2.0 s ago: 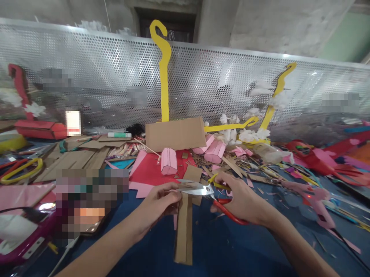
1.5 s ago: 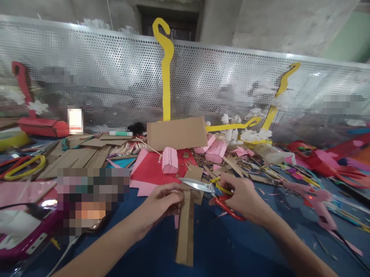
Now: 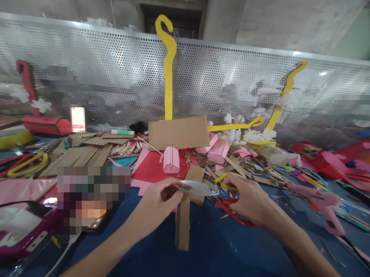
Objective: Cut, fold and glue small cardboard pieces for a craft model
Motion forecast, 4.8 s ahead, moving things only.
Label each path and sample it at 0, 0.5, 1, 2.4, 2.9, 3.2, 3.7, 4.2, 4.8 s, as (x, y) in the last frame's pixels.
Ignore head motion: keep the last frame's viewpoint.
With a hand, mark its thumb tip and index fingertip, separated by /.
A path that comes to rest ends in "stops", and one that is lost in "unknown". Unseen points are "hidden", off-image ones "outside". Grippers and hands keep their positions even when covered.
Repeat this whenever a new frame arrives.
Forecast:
folded cardboard tube: (183, 220) (182, 220) hidden (198, 214) (197, 211) (197, 207) (198, 208) (202, 208) (201, 207)
small cardboard end cap: (183, 187) (183, 185) hidden (201, 206) (202, 203) stops
right hand: (224, 196)/(224, 189) (224, 192)/(231, 190) (222, 193)/(224, 189) (208, 207)/(207, 198) (204, 205)/(206, 191) (200, 205)/(203, 186) (202, 205)/(201, 194) (199, 220)/(200, 189) (198, 219)/(200, 188)

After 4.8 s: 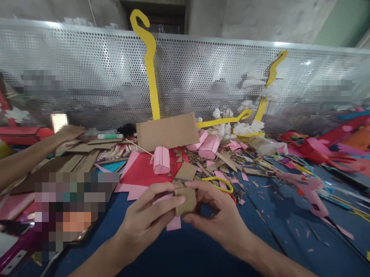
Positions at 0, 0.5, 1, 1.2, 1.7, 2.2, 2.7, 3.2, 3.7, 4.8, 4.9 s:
folded cardboard tube: (186, 206) (187, 206) (188, 206) (189, 206) (189, 205) (189, 205) (189, 205) (183, 209) (189, 232) (182, 216) (181, 212)
small cardboard end cap: (186, 200) (186, 200) (185, 198) (185, 197) (185, 197) (185, 197) (185, 197) (182, 192) (181, 191) (178, 182) (177, 180)
left hand: (169, 203)/(184, 200) (170, 203)/(184, 202) (170, 202)/(183, 196) (170, 202)/(183, 197) (170, 202)/(182, 195) (169, 202)/(183, 197) (170, 203)/(183, 197) (176, 200)/(181, 188) (181, 199)/(184, 191) (173, 189)/(173, 184) (172, 188)/(171, 183)
right hand: (183, 219)/(185, 186) (182, 219)/(184, 188) (181, 217)/(184, 184) (181, 216)/(184, 184) (183, 215)/(187, 184) (183, 215)/(186, 185) (182, 214)/(185, 184) (197, 195)/(188, 187) (193, 194)/(186, 196) (217, 189)/(211, 184) (220, 192)/(214, 188)

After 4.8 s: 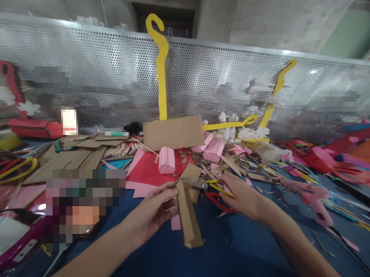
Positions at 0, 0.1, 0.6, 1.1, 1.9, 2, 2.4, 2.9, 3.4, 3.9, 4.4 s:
scissors with red and yellow handles: (208, 187) (208, 187) (220, 166) (213, 183) (208, 185) (209, 186) (210, 187) (212, 188) (217, 180) (220, 180) (216, 182)
folded cardboard tube: (188, 215) (188, 212) (183, 208) (178, 213) (176, 217) (176, 218) (176, 219) (175, 220) (175, 218) (172, 197) (172, 196)
small cardboard end cap: (184, 182) (184, 181) (177, 178) (176, 183) (174, 185) (175, 185) (175, 186) (177, 187) (180, 184) (174, 175) (175, 180)
left hand: (180, 189)/(179, 184) (179, 188)/(177, 182) (178, 184)/(180, 180) (176, 190)/(180, 179) (177, 193)/(181, 181) (177, 193)/(181, 181) (178, 195)/(181, 181) (179, 198)/(182, 184) (178, 195)/(182, 183) (169, 187)/(176, 171) (171, 189)/(179, 172)
right hand: (221, 191)/(216, 186) (224, 194)/(218, 190) (223, 179)/(223, 170) (221, 192)/(215, 175) (224, 193)/(213, 178) (223, 192)/(213, 180) (221, 190)/(216, 184) (223, 188)/(218, 184) (226, 181)/(227, 183) (223, 182)/(224, 171) (223, 183)/(221, 173)

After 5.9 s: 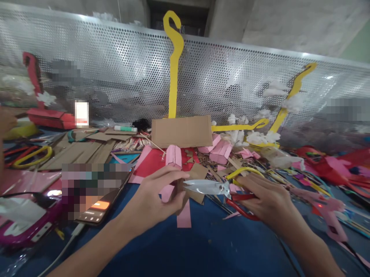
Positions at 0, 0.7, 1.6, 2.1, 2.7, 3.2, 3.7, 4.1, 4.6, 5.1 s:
scissors with red and yellow handles: (224, 189) (220, 187) (217, 189) (216, 192) (213, 193) (214, 193) (230, 176) (225, 177) (224, 177) (218, 181)
folded cardboard tube: (180, 200) (175, 203) (174, 203) (174, 200) (173, 201) (173, 198) (172, 190) (173, 189) (173, 190) (167, 198)
small cardboard end cap: (183, 183) (182, 182) (181, 185) (179, 187) (181, 186) (181, 185) (179, 175) (177, 176) (175, 169) (164, 168)
left hand: (182, 190)/(193, 177) (179, 189)/(191, 179) (180, 190)/(193, 178) (181, 192)/(195, 181) (178, 197)/(193, 183) (180, 195)/(193, 180) (178, 183)/(183, 175) (179, 184)/(181, 174) (177, 177)/(177, 158) (175, 169)/(169, 163)
right hand: (237, 188)/(238, 193) (235, 189)/(229, 187) (220, 191)/(225, 186) (217, 195)/(224, 192) (212, 198)/(218, 187) (213, 196)/(220, 188) (226, 181)/(236, 181) (221, 184)/(231, 183) (221, 184)/(229, 182) (216, 188)/(224, 186)

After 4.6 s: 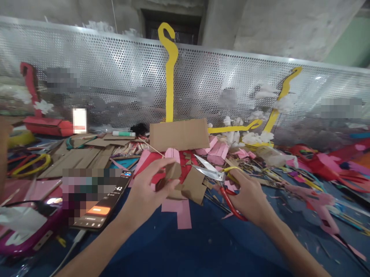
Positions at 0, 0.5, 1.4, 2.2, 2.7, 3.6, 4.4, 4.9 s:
scissors with red and yellow handles: (221, 178) (216, 181) (208, 191) (207, 194) (210, 191) (205, 191) (210, 190) (206, 188)
folded cardboard tube: (173, 192) (168, 199) stops
small cardboard end cap: (173, 172) (163, 171) (175, 180) (177, 184) (179, 183) (177, 181) (177, 181) (175, 179)
left hand: (176, 179)/(176, 161) (173, 171)/(167, 166) (182, 185)/(177, 179) (186, 191)/(180, 185) (184, 187)/(181, 182) (184, 185)/(183, 183) (181, 179)/(181, 180) (181, 181)/(182, 181)
right hand: (218, 184)/(226, 182) (214, 188)/(221, 186) (205, 199)/(210, 191) (203, 199)/(213, 197) (207, 195)/(222, 200) (202, 203)/(211, 200) (206, 197)/(220, 202) (203, 200)/(210, 193)

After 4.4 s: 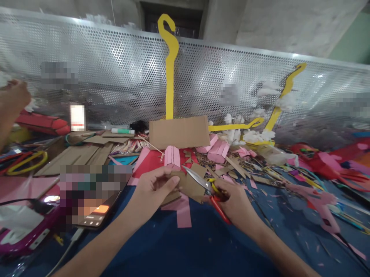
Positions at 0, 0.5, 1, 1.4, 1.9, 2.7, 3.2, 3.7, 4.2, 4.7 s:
scissors with red and yellow handles: (210, 189) (207, 186) (207, 187) (207, 188) (206, 180) (207, 183) stops
folded cardboard tube: (168, 199) (168, 199) (168, 199) (168, 199) (168, 199) (168, 196) (167, 178) (189, 192) (192, 196) (196, 195)
small cardboard end cap: (177, 179) (175, 177) (175, 178) (176, 179) (169, 167) (203, 185) (207, 180) (209, 196) (199, 198) (200, 196)
left hand: (181, 178)/(182, 179) (181, 180)/(182, 180) (183, 182)/(184, 179) (184, 184)/(185, 182) (168, 168)/(167, 159) (171, 203)/(170, 180) (179, 187)/(175, 172) (193, 200)/(192, 179) (186, 202)/(198, 181) (186, 198)/(195, 183)
right hand: (207, 196)/(221, 200) (203, 199)/(211, 192) (203, 199)/(210, 190) (204, 198)/(210, 193) (211, 189)/(208, 180) (207, 186)/(205, 185) (211, 182)/(213, 175) (214, 192)/(215, 198) (205, 194)/(211, 206) (206, 195)/(212, 205)

